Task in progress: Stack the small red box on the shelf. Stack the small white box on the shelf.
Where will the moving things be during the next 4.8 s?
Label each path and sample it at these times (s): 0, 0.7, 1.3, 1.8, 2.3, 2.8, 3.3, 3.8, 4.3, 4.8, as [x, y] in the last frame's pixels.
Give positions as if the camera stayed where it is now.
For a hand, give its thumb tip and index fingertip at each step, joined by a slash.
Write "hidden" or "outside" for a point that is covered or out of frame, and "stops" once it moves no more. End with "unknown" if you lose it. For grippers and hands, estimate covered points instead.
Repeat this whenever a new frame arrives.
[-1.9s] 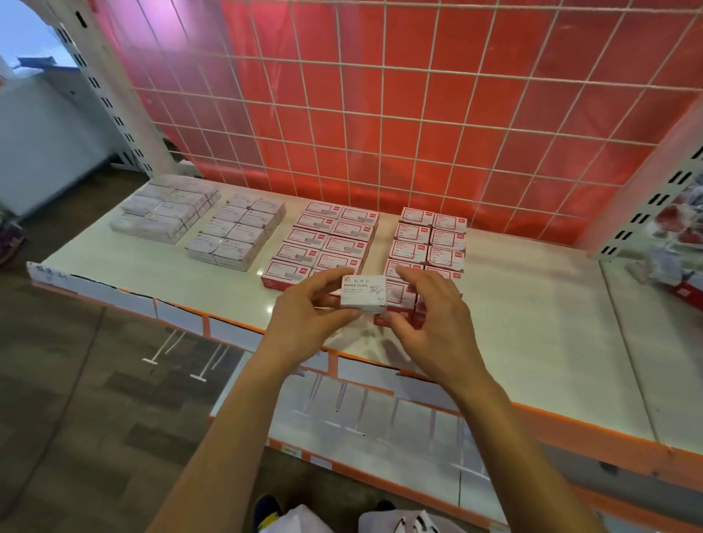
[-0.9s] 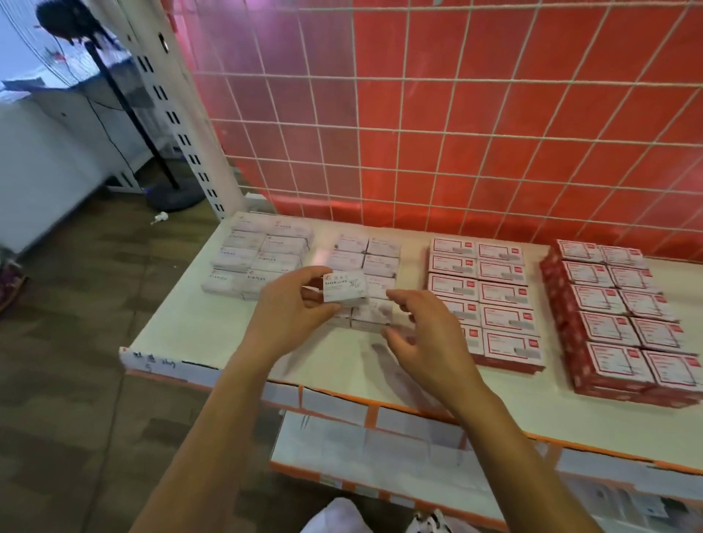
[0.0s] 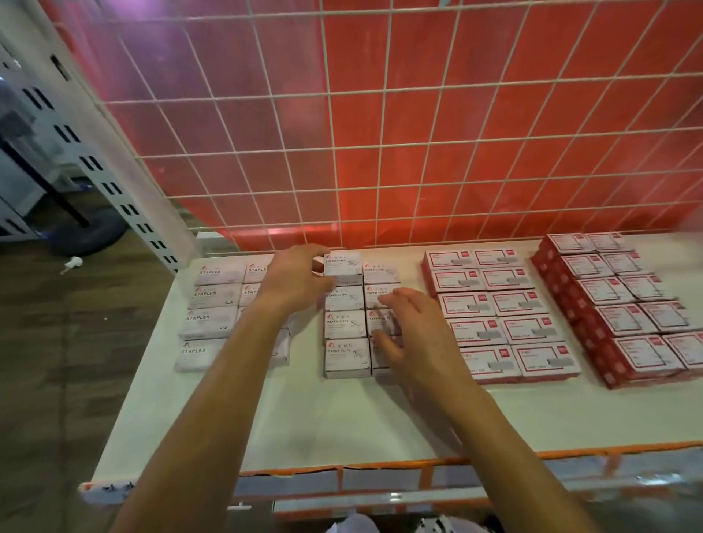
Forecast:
left hand: [337, 282]/[335, 254] [338, 276]/[320, 243] [505, 339]/[498, 294] outside outside outside outside outside outside outside
right hand: [374, 326]/[378, 291] [386, 326]/[392, 289] [521, 361]/[523, 320] outside outside outside outside outside outside outside

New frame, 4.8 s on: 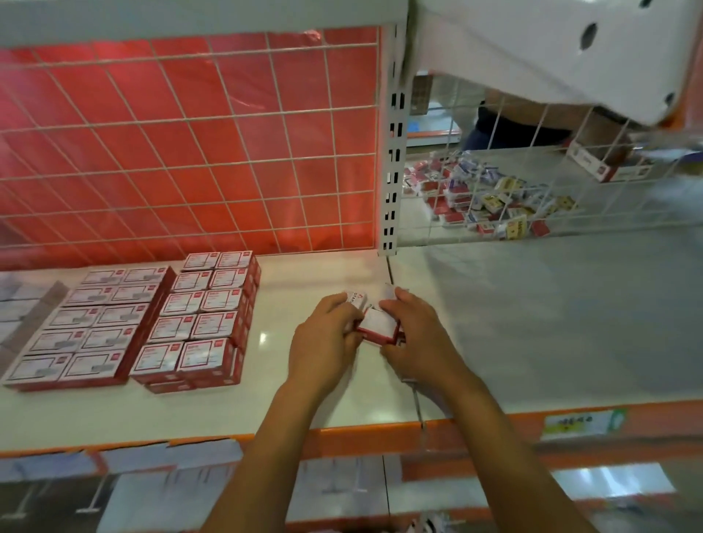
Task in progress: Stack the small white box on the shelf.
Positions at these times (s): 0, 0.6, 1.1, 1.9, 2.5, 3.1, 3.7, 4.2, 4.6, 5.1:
small red box: [378, 325] [371, 335] [369, 343] [223, 356] [81, 405] [144, 411] [224, 398] [228, 394] [234, 396] [242, 399]
white staples box: [356, 301] [331, 326] [323, 330] [160, 371] [17, 445] [93, 429] [109, 414] [95, 414] [95, 401] [47, 394]
left hand: [362, 330]/[363, 315] [335, 339]/[316, 315] [316, 347]/[298, 320] [162, 391]/[141, 356] [43, 440]/[36, 401] [99, 436]/[111, 402] [94, 424]/[97, 394] [87, 425]/[78, 395] [71, 425]/[71, 384] [29, 415]/[17, 375]
right hand: [383, 343]/[382, 302] [381, 342]/[378, 313] [366, 338]/[367, 320] [223, 331]/[199, 339] [36, 439]/[58, 423] [81, 448]/[109, 390] [173, 416]/[219, 385] [172, 412]/[224, 380] [128, 414]/[129, 365] [74, 406]/[52, 357]

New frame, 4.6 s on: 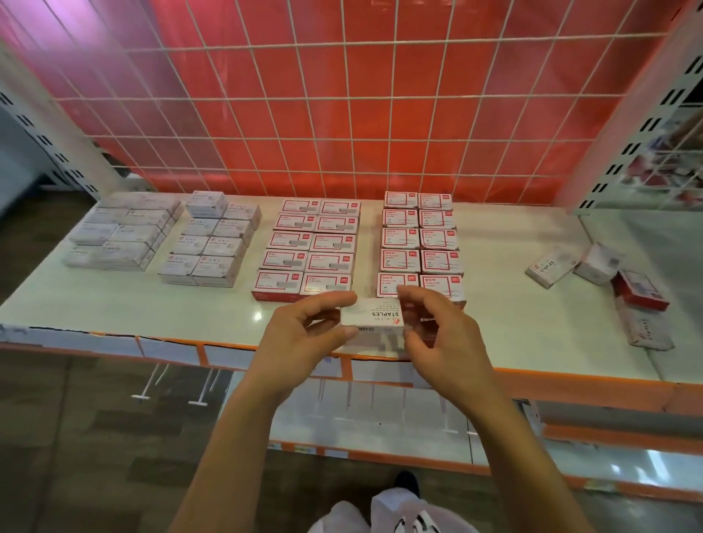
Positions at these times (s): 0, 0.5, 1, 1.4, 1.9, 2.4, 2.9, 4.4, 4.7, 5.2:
white staples box: [371, 313] [339, 300] [254, 281] [211, 270] [191, 239] [193, 236] [195, 224] [198, 237] [201, 244] [233, 226]
left hand: [353, 330]/[357, 294] [318, 317]/[312, 280] [227, 293]/[226, 260] [178, 279]/[182, 247] [166, 247]/[173, 223] [167, 230]/[183, 219] [175, 224]/[182, 210] [181, 215]/[193, 216] [190, 218]/[196, 222] [185, 222]/[194, 223]
right hand: [397, 329]/[395, 285] [353, 314]/[356, 267] [257, 285]/[251, 265] [214, 283]/[220, 242] [167, 259]/[185, 236] [183, 247]/[186, 199] [189, 229]/[199, 210] [186, 248]/[183, 219] [194, 247]/[188, 205] [225, 232]/[234, 210]

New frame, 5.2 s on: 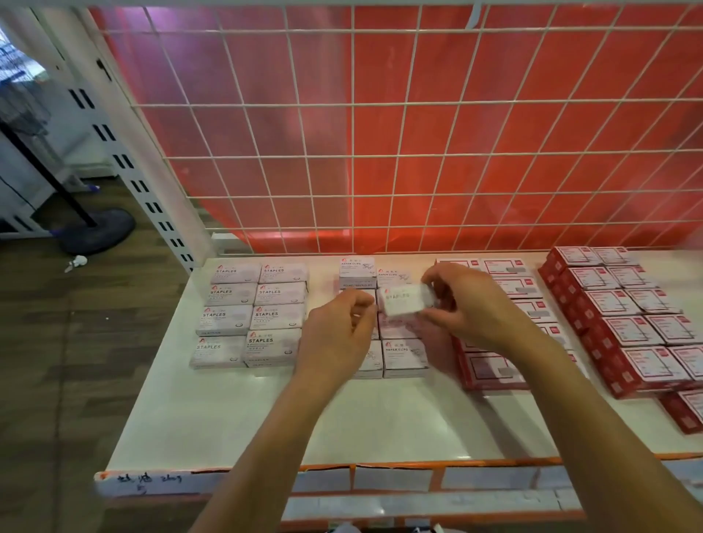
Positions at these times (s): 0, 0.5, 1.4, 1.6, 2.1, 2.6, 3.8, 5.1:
white staples box: [406, 299] [396, 285] [225, 342] [209, 347] [219, 345] stops
left hand: [372, 303]/[376, 302] [368, 326]/[368, 312] [212, 362]/[207, 322] [193, 367]/[193, 328] [206, 363]/[191, 316] [207, 359]/[190, 307] [647, 334]/[659, 285] outside
right hand: [417, 310]/[420, 283] [401, 297]/[411, 274] [269, 357]/[268, 319] [277, 369]/[274, 337] [286, 358]/[289, 334] [281, 353]/[291, 335] [685, 339]/[677, 308] outside

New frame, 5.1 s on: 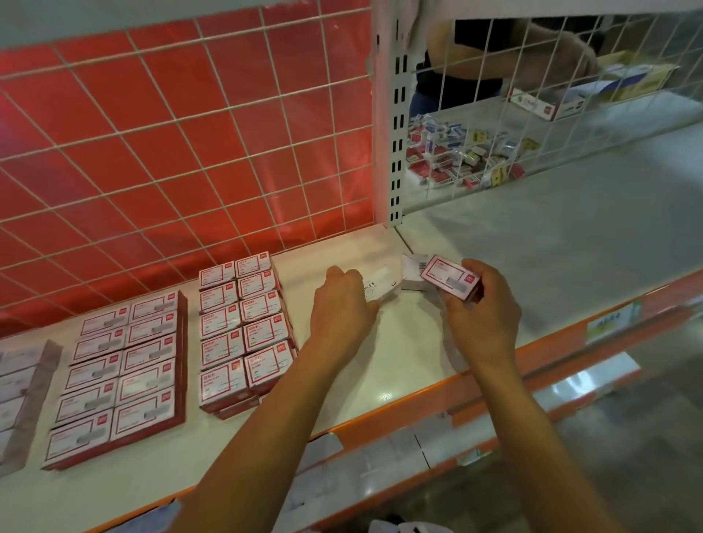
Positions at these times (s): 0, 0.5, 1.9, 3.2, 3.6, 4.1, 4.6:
white staples box: [380, 286] [288, 309] outside [35, 384] outside outside outside
red staples box: [450, 277] [349, 301] [80, 372] [140, 306] [149, 303] stops
left hand: [381, 297]/[360, 286] [292, 319]/[279, 294] [6, 435]/[3, 390] [51, 393]/[42, 351] [8, 398]/[3, 362] outside outside
right hand: [449, 287]/[463, 261] [362, 313]/[366, 270] [121, 373]/[113, 334] [159, 315]/[154, 293] [71, 372]/[39, 341] outside outside

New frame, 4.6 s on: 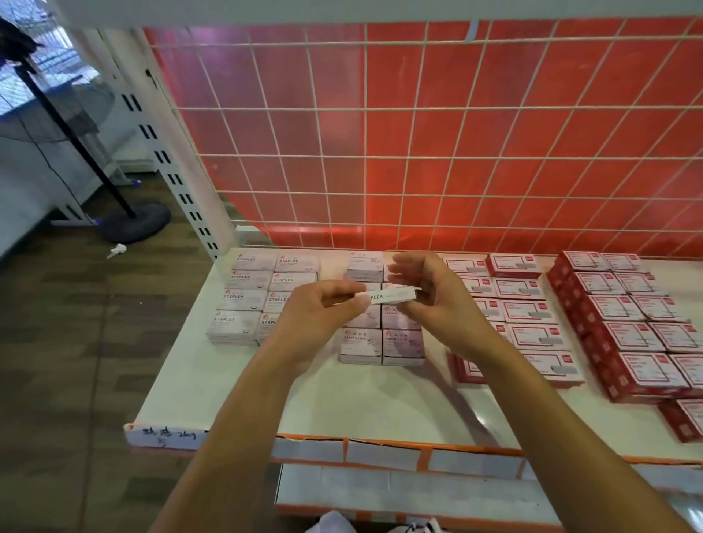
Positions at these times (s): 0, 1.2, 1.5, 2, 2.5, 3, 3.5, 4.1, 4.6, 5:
white staples box: [387, 295] [395, 281] [410, 260] [341, 260] [304, 251] [293, 258] [295, 259] [295, 259] [295, 259] hidden
left hand: [366, 301]/[367, 289] [376, 299]/[366, 263] [369, 298]/[365, 269] [310, 292]/[304, 264] [267, 307]/[266, 286] [267, 303]/[266, 283] [269, 295]/[271, 274] [364, 270]/[363, 241] [597, 291]/[600, 260] outside
right hand: [393, 304]/[390, 264] [405, 295]/[405, 260] [420, 271]/[420, 248] [350, 270]/[353, 243] [311, 262]/[319, 258] [308, 271]/[313, 265] [305, 269]/[314, 252] [373, 266]/[379, 237] [609, 297]/[612, 263] outside

